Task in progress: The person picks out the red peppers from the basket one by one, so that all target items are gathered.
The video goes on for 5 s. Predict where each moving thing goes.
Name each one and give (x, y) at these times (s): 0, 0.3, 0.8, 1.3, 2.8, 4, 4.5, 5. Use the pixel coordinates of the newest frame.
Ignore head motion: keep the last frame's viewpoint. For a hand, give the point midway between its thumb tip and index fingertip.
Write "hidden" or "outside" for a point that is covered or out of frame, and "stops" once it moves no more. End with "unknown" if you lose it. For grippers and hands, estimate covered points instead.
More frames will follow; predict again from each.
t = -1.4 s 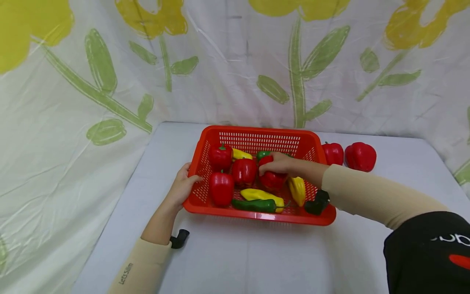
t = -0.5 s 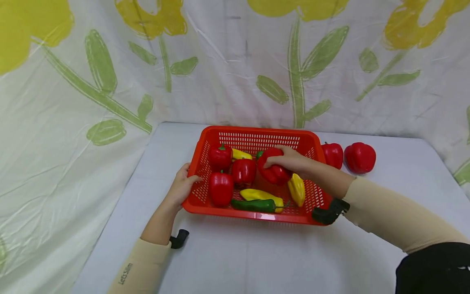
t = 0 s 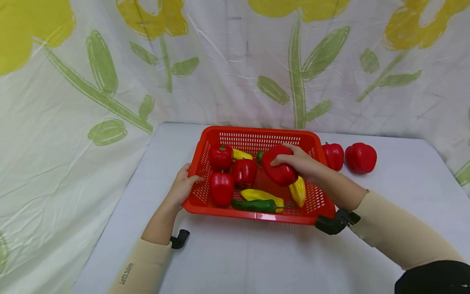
red bell pepper: (280, 165) (286, 162) (303, 161) (326, 164) (362, 199) (345, 197) stops
right hand: (272, 153) (277, 151) (294, 151) (317, 156) (356, 187) (337, 187) stops

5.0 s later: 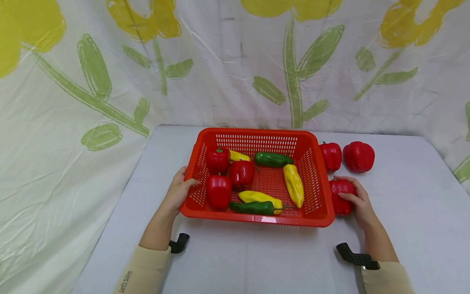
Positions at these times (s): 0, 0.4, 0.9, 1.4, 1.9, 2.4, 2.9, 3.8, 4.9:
right hand: (337, 184) (342, 182) (349, 176) (349, 165) (338, 149) (314, 141) (290, 145) (260, 154) (236, 164)

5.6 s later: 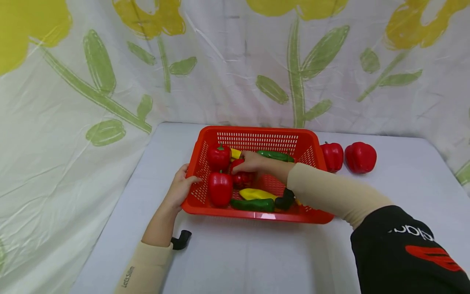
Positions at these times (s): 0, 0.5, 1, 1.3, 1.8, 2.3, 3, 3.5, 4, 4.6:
red bell pepper: (243, 173) (243, 174) (248, 173) (248, 173) (249, 172) (251, 170) (250, 171) (253, 169) (259, 176) (264, 173)
right hand: (232, 166) (231, 167) (234, 167) (235, 167) (237, 165) (239, 166) (238, 169) (240, 169) (247, 174) (252, 173)

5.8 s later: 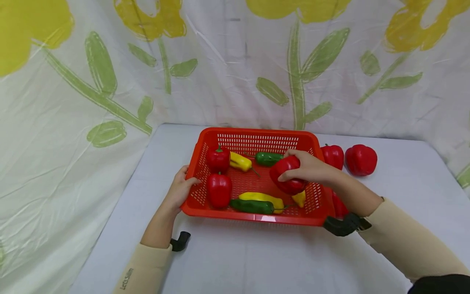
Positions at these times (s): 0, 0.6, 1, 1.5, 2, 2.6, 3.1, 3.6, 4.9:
red bell pepper: (289, 175) (317, 173) (338, 177) (356, 184) (375, 190) (386, 199) (381, 202) (378, 203) (375, 203)
right hand: (278, 171) (308, 168) (327, 170) (345, 177) (366, 181) (375, 190) (372, 194) (370, 196) (376, 188)

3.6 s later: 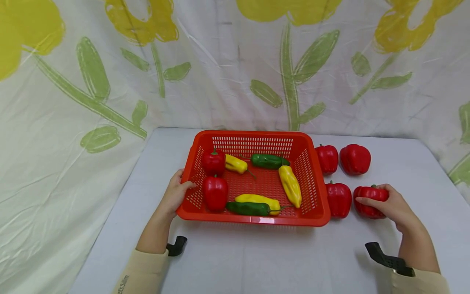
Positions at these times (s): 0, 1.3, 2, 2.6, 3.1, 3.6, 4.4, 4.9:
right hand: (365, 195) (371, 187) (384, 161) (360, 145) (334, 137) (306, 132) (262, 133) (238, 137)

